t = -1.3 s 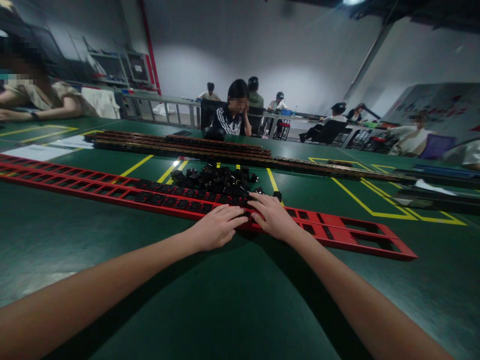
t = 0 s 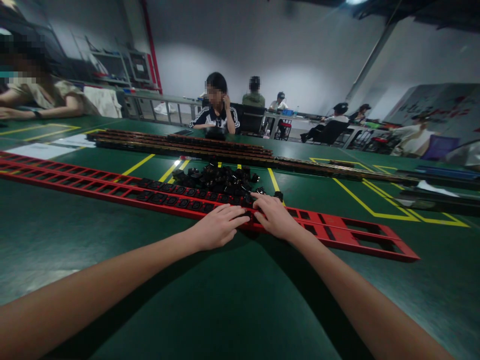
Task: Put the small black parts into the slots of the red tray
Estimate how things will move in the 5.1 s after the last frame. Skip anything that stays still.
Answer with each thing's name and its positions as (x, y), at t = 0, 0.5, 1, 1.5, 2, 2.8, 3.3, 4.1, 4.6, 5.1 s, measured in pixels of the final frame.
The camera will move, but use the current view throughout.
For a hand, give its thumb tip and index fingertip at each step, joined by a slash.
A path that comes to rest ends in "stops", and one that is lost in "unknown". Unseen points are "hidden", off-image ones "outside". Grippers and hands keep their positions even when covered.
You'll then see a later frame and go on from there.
right hand: (256, 213)/(252, 211) (256, 212)/(245, 203) (255, 213)/(245, 196) (255, 213)/(246, 194) (255, 214)/(248, 194) (254, 214)/(246, 208) (255, 212)/(246, 199) (255, 214)/(244, 209) (255, 214)/(246, 211) (261, 205)/(254, 201)

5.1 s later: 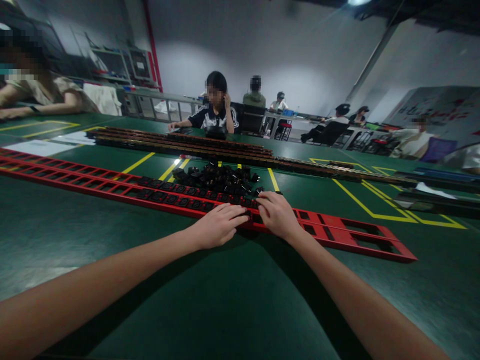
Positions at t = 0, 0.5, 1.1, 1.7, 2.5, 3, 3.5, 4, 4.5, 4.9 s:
right hand: (261, 205)/(254, 201) (266, 202)/(263, 201) (267, 203)/(268, 205) (278, 194)/(272, 196) (279, 193)/(273, 191) (278, 196)/(275, 190) stops

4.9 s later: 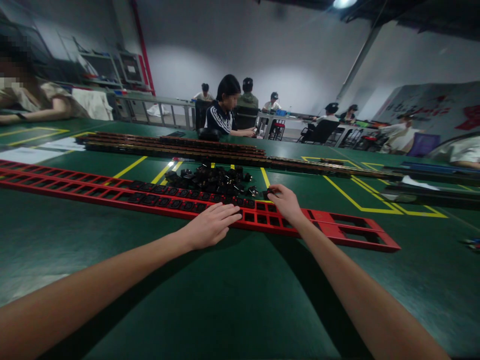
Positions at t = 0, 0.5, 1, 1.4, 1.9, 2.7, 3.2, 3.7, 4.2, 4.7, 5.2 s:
small black plastic part: (271, 192) (273, 193) (271, 194) (271, 194) (273, 194) (268, 199) (268, 201) (268, 212) (266, 212) stops
right hand: (268, 194)/(267, 189) (268, 194)/(266, 189) (266, 197)/(266, 193) (265, 197)/(268, 195) (269, 197)/(270, 195) (269, 203)/(261, 198) (267, 203)/(260, 199) (261, 204)/(265, 208) (259, 200)/(258, 207) (259, 200)/(262, 210) (256, 206)/(263, 212)

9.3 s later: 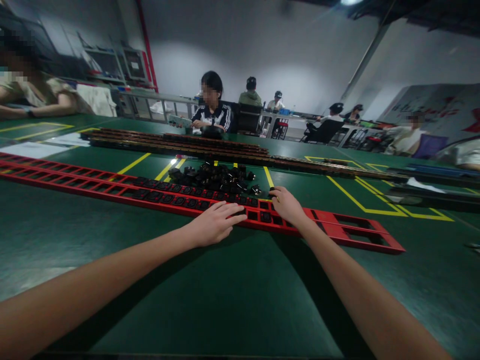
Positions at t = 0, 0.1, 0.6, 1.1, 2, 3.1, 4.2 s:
right hand: (273, 196)/(268, 194) (273, 196)/(268, 194) (273, 196)/(268, 193) (271, 197)/(267, 191) (261, 200)/(254, 194) (259, 199)/(255, 197) (264, 198)/(261, 196)

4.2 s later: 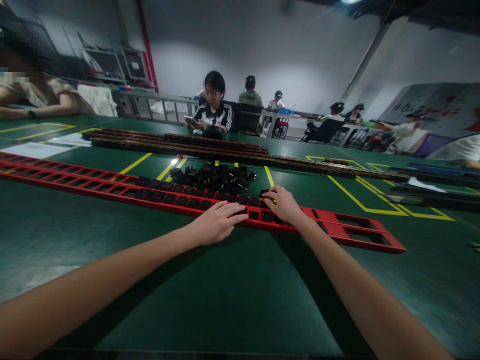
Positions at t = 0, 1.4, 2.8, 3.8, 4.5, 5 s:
small black plastic part: (265, 194) (267, 197) (252, 213) stops
right hand: (265, 198)/(262, 196) (260, 203)/(263, 190) (251, 215)/(249, 212) (273, 196)/(270, 194) (279, 195)/(275, 185) (277, 194)/(270, 191)

